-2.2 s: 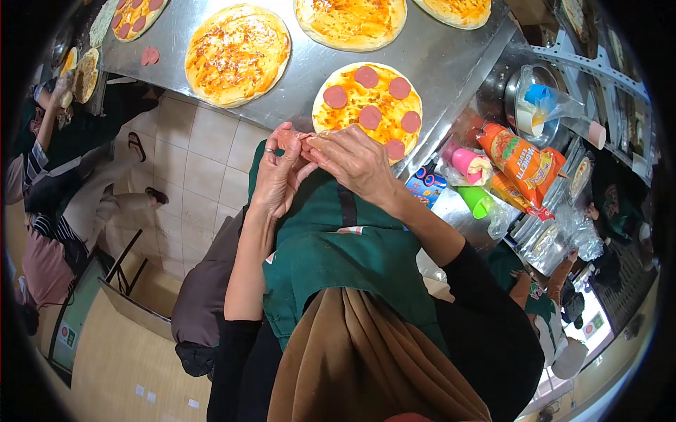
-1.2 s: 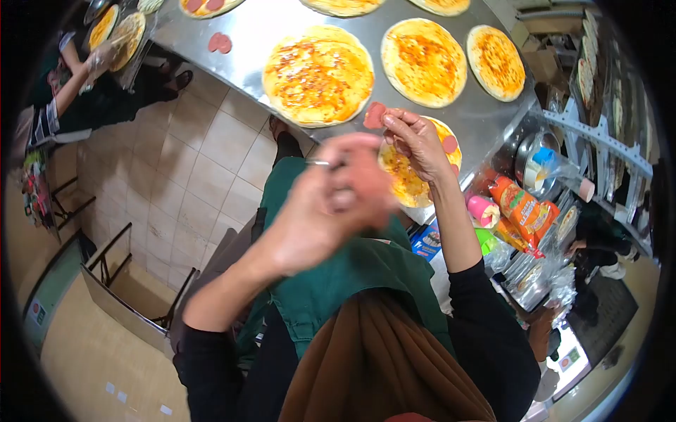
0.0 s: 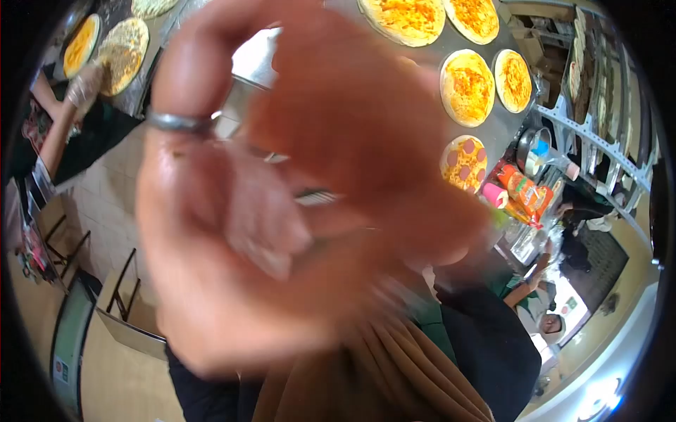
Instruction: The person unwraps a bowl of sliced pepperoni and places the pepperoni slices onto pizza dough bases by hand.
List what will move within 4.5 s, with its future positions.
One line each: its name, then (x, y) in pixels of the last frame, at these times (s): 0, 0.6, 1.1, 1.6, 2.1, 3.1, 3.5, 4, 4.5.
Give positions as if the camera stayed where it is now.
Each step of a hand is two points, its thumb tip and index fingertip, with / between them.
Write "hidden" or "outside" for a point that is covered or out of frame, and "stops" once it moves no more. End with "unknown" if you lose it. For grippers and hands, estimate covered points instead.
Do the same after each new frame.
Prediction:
stack of pepperoni slices: (354, 132) (402, 140) (427, 161) (428, 162) (439, 171) (444, 183) (456, 183) (447, 180) (444, 181)
left hand: (385, 217)/(336, 46) (415, 141)/(394, 114) (439, 158)/(423, 140) (439, 158)/(426, 141) (450, 167)/(437, 151) (452, 189)/(444, 166) (459, 193)/(459, 166) (452, 189)/(449, 164) (451, 185)/(446, 162)
right hand: (378, 100)/(370, 90) (416, 177)/(425, 156) (463, 182)/(459, 176) (448, 196)/(456, 188) (457, 198)/(465, 190) (444, 203)/(449, 191) (453, 203)/(456, 196) (459, 203)/(458, 200) (459, 201)/(461, 200)

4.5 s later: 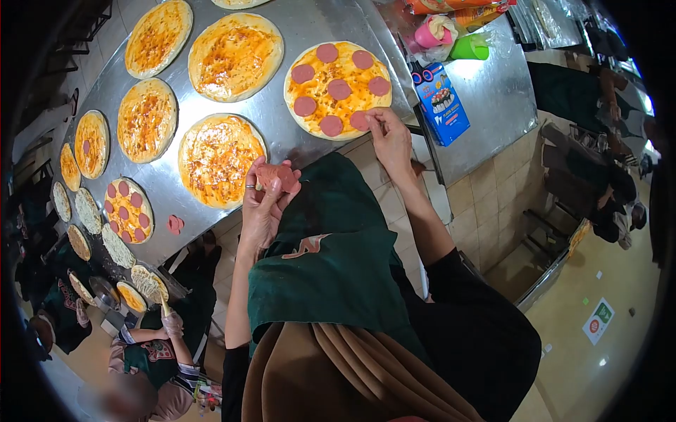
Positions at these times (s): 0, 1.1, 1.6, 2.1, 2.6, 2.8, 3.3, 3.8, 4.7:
pepperoni slice: (379, 85) hidden (379, 86) (379, 83) (380, 72) stops
left hand: (276, 178)/(265, 157) (266, 180)/(255, 160) (268, 181)/(257, 160) (272, 181)/(260, 159) (275, 181)/(263, 159) (276, 181)/(264, 159) (288, 174)/(280, 157) (286, 178)/(282, 164) (292, 175)/(281, 156)
right hand: (370, 120)/(372, 115) (377, 79)/(367, 59) (392, 84)/(379, 65) (398, 101)/(385, 78) (395, 92)/(383, 70) (397, 92)/(385, 71) (308, 192)/(309, 172) (312, 181)/(309, 174) (316, 185)/(310, 179)

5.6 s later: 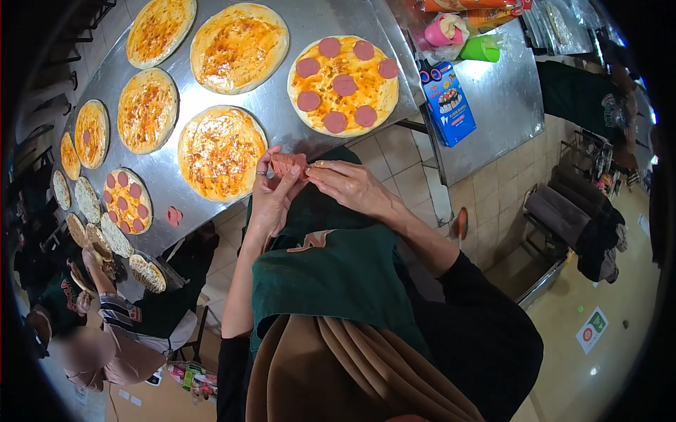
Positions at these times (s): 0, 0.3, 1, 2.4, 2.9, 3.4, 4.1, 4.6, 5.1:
stack of pepperoni slices: (287, 165) (289, 163) (291, 164) (241, 192) (207, 223) (185, 230) (176, 233) (179, 227) (180, 213)
left hand: (294, 167)/(280, 147) (296, 167)/(281, 146) (299, 168)/(282, 144) (245, 197)/(237, 176) (204, 226)/(203, 210) (176, 232)/(181, 214) (169, 235)/(179, 217) (168, 226)/(178, 211) (169, 213)/(179, 198)
right hand: (319, 187)/(312, 173) (319, 181)/(315, 168) (397, 107)/(397, 97) (265, 201)/(261, 191) (256, 177)/(244, 169) (260, 178)/(247, 168) (188, 244)/(185, 237) (238, 142)/(241, 138) (221, 178)/(218, 167)

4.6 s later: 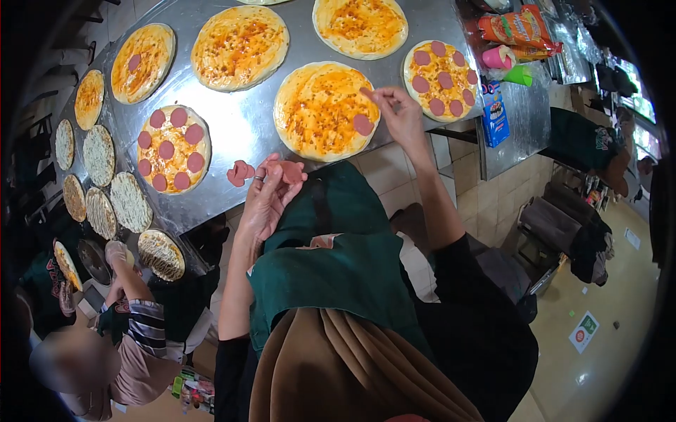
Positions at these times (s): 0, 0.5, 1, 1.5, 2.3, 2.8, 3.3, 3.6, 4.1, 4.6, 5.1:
stack of pepperoni slices: (284, 171) (294, 152) (308, 142) (307, 144) (297, 149) (294, 148) (287, 155) (282, 155) (287, 154) (286, 156) (281, 162)
pepperoni slice: hidden hidden hidden (321, 141) (331, 70) stops
pepperoni slice: hidden hidden hidden hidden hidden hidden hidden hidden hidden (297, 148) (288, 107)
left hand: (276, 165)/(279, 155) (288, 147)/(288, 138) (303, 137)/(304, 130) (303, 139)/(301, 133) (287, 145)/(287, 139) (289, 145)/(290, 138) (278, 151)/(281, 144) (272, 151)/(276, 145) (276, 150)/(281, 143) (274, 151)/(280, 145) (269, 159)/(275, 152)
right hand: (375, 97)/(375, 95) (353, 125)/(351, 114) (327, 152)/(326, 138) (331, 140)/(329, 137) (319, 131)/(315, 120) (312, 153)/(311, 146) (310, 82)/(309, 74) (307, 109)/(303, 98) (304, 160)/(299, 148) (305, 143)/(300, 137) (300, 122)/(293, 112)

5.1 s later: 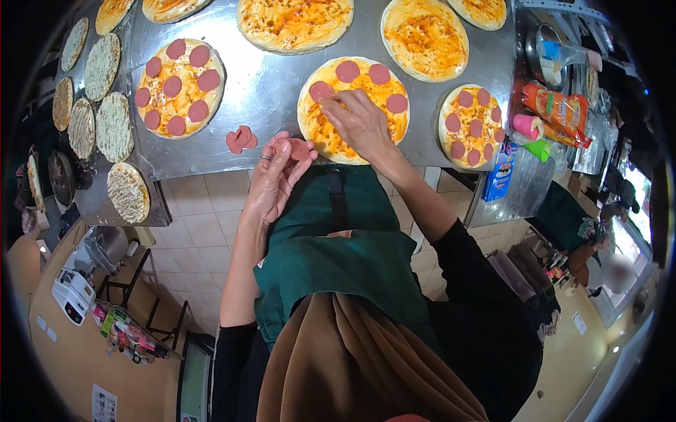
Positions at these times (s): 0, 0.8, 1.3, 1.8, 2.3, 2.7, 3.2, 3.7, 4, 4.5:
stack of pepperoni slices: (295, 149) (298, 151) (277, 154) (278, 163) (257, 168) (253, 171) (258, 178) (259, 175) (260, 173) (265, 172)
pepperoni slice: hidden (311, 142) (316, 120) stops
pepperoni slice: hidden hidden hidden hidden (323, 159) (337, 149) stops
pepperoni slice: hidden hidden hidden hidden hidden hidden hidden (344, 142) (360, 110) (358, 113)
left hand: (284, 142)/(291, 136) (290, 144)/(297, 136) (268, 148)/(275, 142) (273, 156)/(281, 148) (252, 161)/(261, 154) (248, 164)/(259, 157) (257, 173)/(267, 166) (254, 167)/(263, 161) (256, 165)/(264, 159) (261, 165)/(268, 157)
right hand: (329, 115)/(327, 101) (321, 145)/(320, 137) (331, 144)/(324, 131) (292, 179)/(295, 165) (322, 169)/(323, 161) (343, 178)/(342, 159) (264, 203)/(270, 188) (336, 152)/(338, 145) (361, 129)/(363, 122) (365, 132)/(363, 114)

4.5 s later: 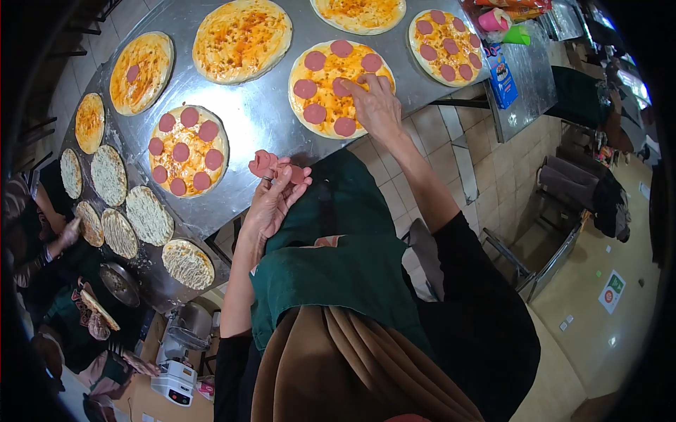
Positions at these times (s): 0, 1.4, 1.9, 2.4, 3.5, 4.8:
stack of pepperoni slices: (293, 174) (297, 186) (299, 187) (302, 185) (301, 183) (220, 102)
pepperoni slice: (380, 96) (380, 96) (380, 96) (382, 90) (388, 77) (388, 77)
pepperoni slice: hidden (360, 132) (370, 113) (376, 100) stops
left hand: (285, 168)/(289, 161) (291, 179)/(298, 174) (292, 180)/(298, 175) (296, 178)/(301, 172) (287, 179)/(299, 168) (204, 104)/(216, 96)
right hand: (358, 99)/(346, 85) (361, 140)/(357, 133) (396, 125)/(385, 109) (400, 109)/(387, 95) (313, 201)/(312, 184) (242, 64)/(238, 56)

